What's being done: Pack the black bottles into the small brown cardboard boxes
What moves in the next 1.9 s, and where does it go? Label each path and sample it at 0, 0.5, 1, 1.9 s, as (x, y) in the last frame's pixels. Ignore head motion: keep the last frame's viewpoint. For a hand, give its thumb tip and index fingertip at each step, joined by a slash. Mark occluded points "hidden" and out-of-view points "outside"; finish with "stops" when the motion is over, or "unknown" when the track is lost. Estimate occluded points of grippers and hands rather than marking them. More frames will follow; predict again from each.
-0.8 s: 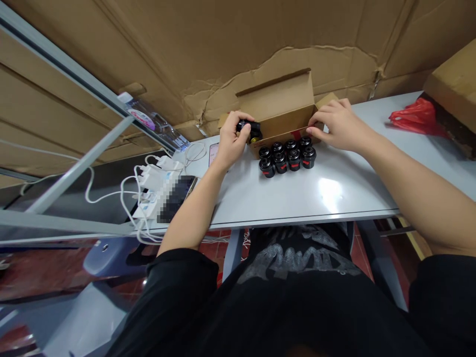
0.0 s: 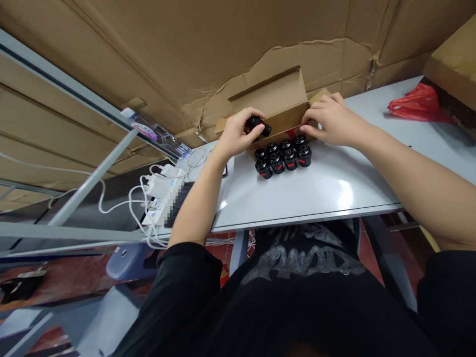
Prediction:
small black bottle: (259, 126) (255, 130) (252, 137) (261, 139)
left hand: (266, 127)/(263, 119) (264, 138)/(261, 128) (260, 138)/(267, 139) (259, 131)/(271, 140)

